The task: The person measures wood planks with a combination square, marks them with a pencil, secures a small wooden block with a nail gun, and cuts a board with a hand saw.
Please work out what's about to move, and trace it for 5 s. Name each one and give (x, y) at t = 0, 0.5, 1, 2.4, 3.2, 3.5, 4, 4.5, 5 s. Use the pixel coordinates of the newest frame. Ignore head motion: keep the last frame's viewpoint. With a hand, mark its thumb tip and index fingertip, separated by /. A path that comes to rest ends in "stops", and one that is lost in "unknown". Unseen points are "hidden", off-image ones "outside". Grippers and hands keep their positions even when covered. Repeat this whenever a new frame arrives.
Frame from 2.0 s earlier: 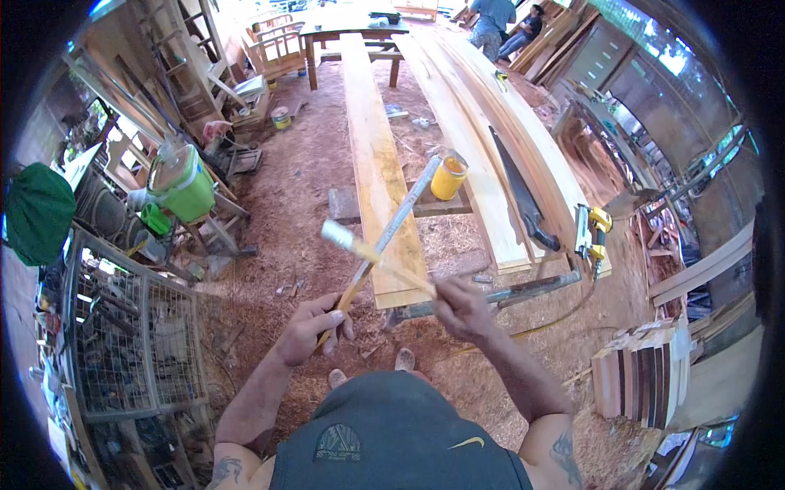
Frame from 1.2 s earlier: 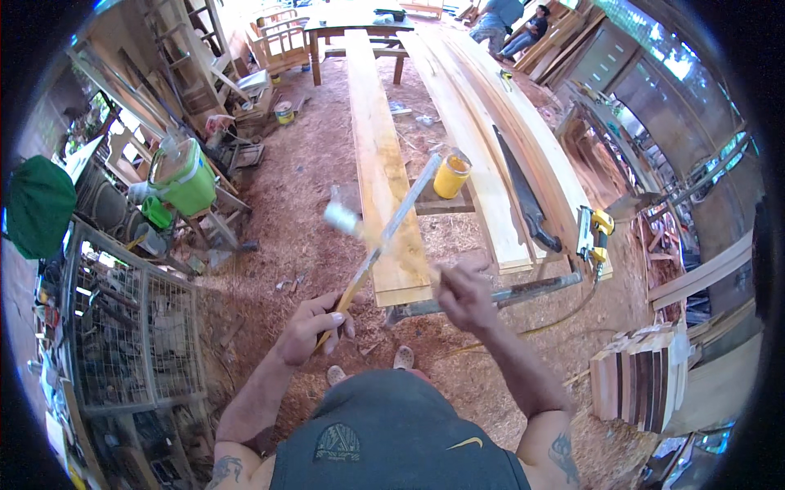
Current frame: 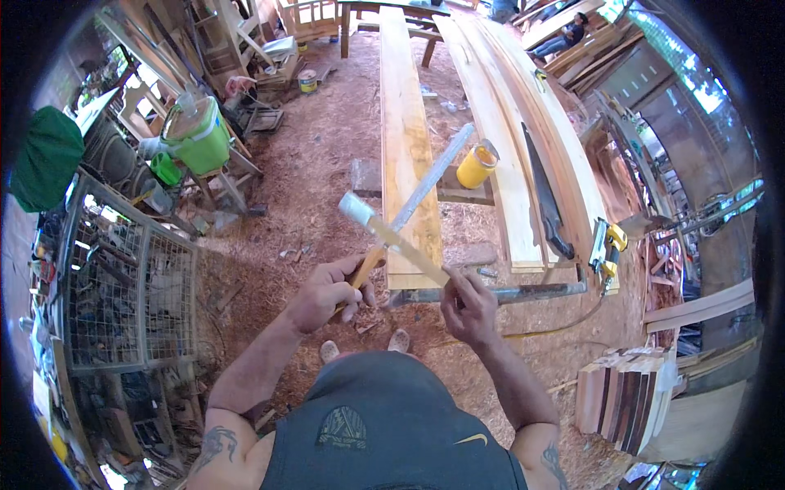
thin wooden strip: (400, 220) (407, 224) (409, 235) (405, 243) (383, 291) (375, 296) (379, 295) (359, 284) (357, 239)
glue brush with long wooden handle: (400, 244) (434, 209) (467, 175) hidden (505, 162) stops
left hand: (352, 293)/(377, 259) (351, 300)/(378, 268) (351, 312)/(376, 281) (375, 305)/(358, 296) (334, 301)/(330, 301) (325, 294)/(320, 296) (323, 293)/(319, 296) (311, 286)/(311, 294) (295, 262)/(300, 269)
right hand: (448, 285)/(448, 261) (464, 263)/(467, 238) (504, 225)/(507, 205) (480, 155)/(482, 150) (461, 287)/(460, 288) (449, 294)/(449, 298) (438, 292)/(439, 298) (437, 304)/(449, 293) (403, 308)/(443, 286)

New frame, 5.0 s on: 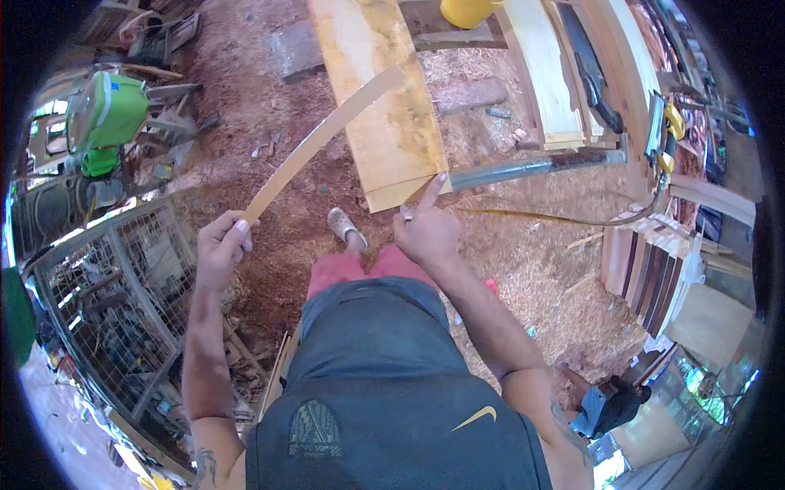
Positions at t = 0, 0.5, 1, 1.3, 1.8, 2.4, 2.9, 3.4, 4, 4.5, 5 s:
thin wooden strip: (313, 143) (300, 146) (313, 148) (347, 185) (371, 206) (364, 205) (366, 203) (366, 199) (364, 204) (365, 202) (361, 192)
left hand: (242, 217)/(253, 218) (232, 221)/(242, 221) (239, 220)/(250, 219) (269, 226)/(275, 226) (302, 232)/(301, 227) (294, 226)/(293, 226) (292, 224)/(292, 223) (291, 221)/(291, 224) (293, 220)/(294, 226) (307, 213)/(292, 225) (304, 203)/(288, 214)
right hand: (402, 213)/(452, 174) (374, 229)/(357, 199) (407, 209)/(391, 184) (518, 185)/(529, 167) (459, 185)/(458, 187) (444, 180)/(447, 186) (443, 178)/(445, 185) (441, 179)/(445, 186) (446, 179)/(450, 187) (444, 177)/(448, 188) (437, 180)/(441, 185)

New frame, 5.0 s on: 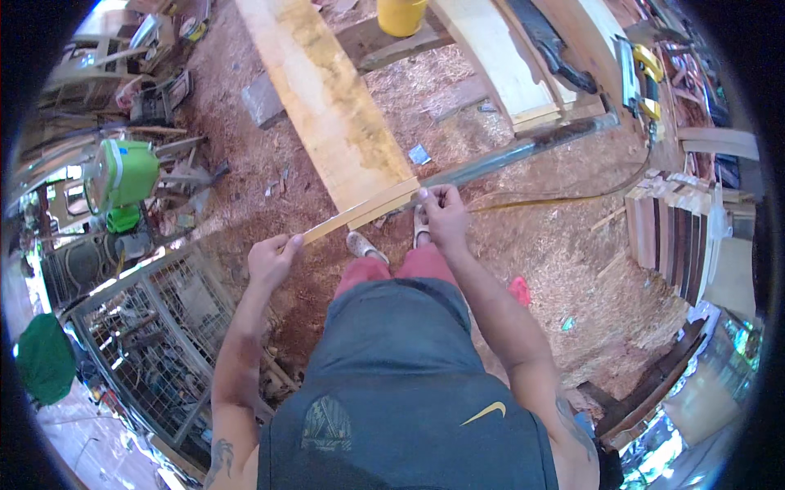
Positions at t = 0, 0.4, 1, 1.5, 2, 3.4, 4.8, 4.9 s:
thin wooden strip: (350, 214) (338, 218) (329, 217) (341, 222) (343, 214) (350, 212) stops
yellow nail gun: (642, 77) (642, 77) (642, 77) (626, 74) (669, 159) (450, 212) (450, 238) (438, 239)
left hand: (299, 234)/(290, 245) (287, 239)/(278, 254) (283, 236)/(276, 246) (304, 232)/(295, 233) stops
right hand: (419, 188)/(426, 192) (397, 187)/(410, 188) (590, 111)/(593, 107) (626, 82)/(628, 84) (674, 166)/(662, 148) (451, 231)/(452, 204) (449, 253)/(454, 229) (441, 256)/(445, 231)

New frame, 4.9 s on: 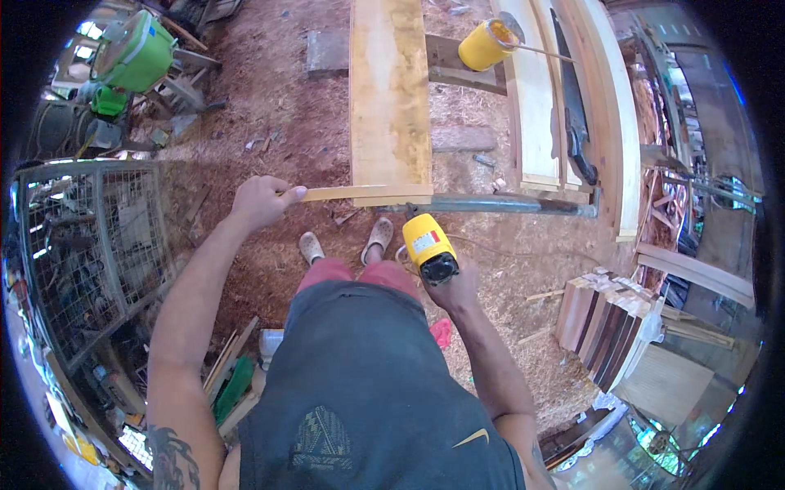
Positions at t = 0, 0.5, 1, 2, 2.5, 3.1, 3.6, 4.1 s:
yellow nail gun: (429, 246) (419, 234) (412, 229) (380, 234) (377, 236) (398, 234) (398, 233) (432, 229)
right hand: (417, 264)/(429, 244) (406, 252)/(422, 222) (399, 249)/(415, 218) (368, 258)/(389, 208) (370, 257)/(383, 215) (391, 253)/(405, 220) (389, 252)/(406, 219) (426, 245)/(433, 236)

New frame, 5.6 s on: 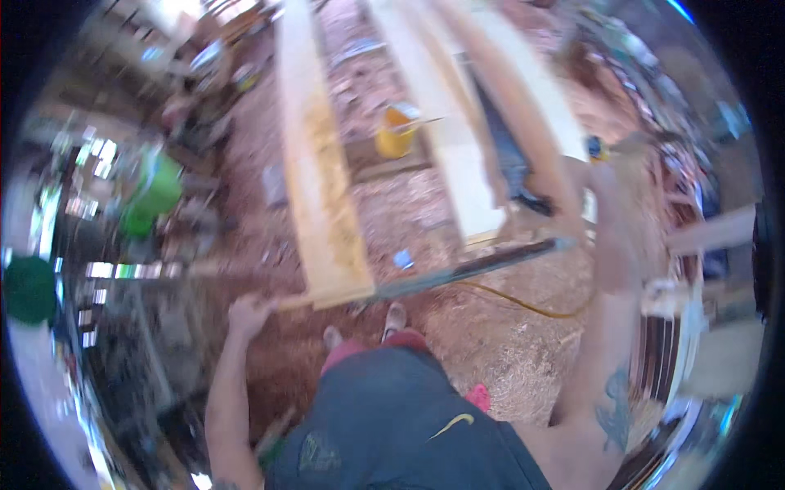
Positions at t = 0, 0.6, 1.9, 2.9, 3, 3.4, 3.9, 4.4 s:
thin wooden strip: (307, 299) (310, 296) (306, 287) (323, 278) (328, 277) (331, 274) (321, 264) (318, 262)
yellow nail gun: (595, 149) (596, 162) (597, 195) stops
hand saw with black handle: (505, 147) (505, 147) (501, 130) (358, 280) (343, 283) (327, 311) (315, 306) (314, 302)
left hand: (277, 297)/(262, 297) (238, 299)/(243, 304) (248, 296)/(243, 301) (290, 282)/(285, 282) (293, 283)/(288, 281) (309, 268)/(301, 272) (305, 263)/(294, 261) (301, 261)/(288, 257)
right hand: (585, 168)/(600, 166) (591, 168)/(604, 167) (506, 187)/(520, 177) (380, 380)/(391, 355) (365, 375)/(376, 354) (337, 367)/(353, 349) (323, 370)/(342, 352) (322, 368)/(341, 350)

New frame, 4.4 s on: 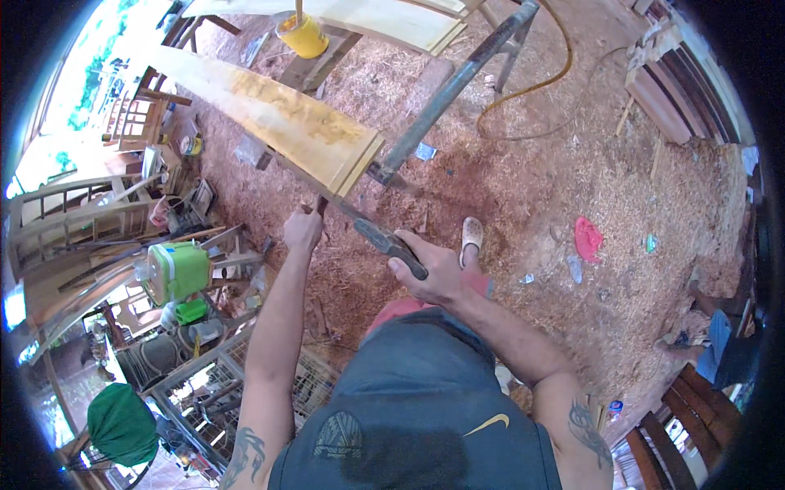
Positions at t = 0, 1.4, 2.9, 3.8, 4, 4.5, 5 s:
thin wooden strip: (337, 191) (339, 194) (341, 195) (344, 195) (342, 195) (340, 193) (325, 207)
hand saw with black handle: (343, 206) (325, 192) (393, 237) (352, 196) (375, 215) (352, 195) (365, 201)
left hand: (320, 200)/(311, 211) (323, 198)/(296, 206) (313, 228)/(290, 220) stops
right hand: (395, 259)/(401, 227) (376, 245)/(379, 217) (444, 291)/(444, 261) (382, 232)/(384, 206) (421, 262)/(422, 234) (382, 231)/(385, 204) (403, 239)/(402, 216)

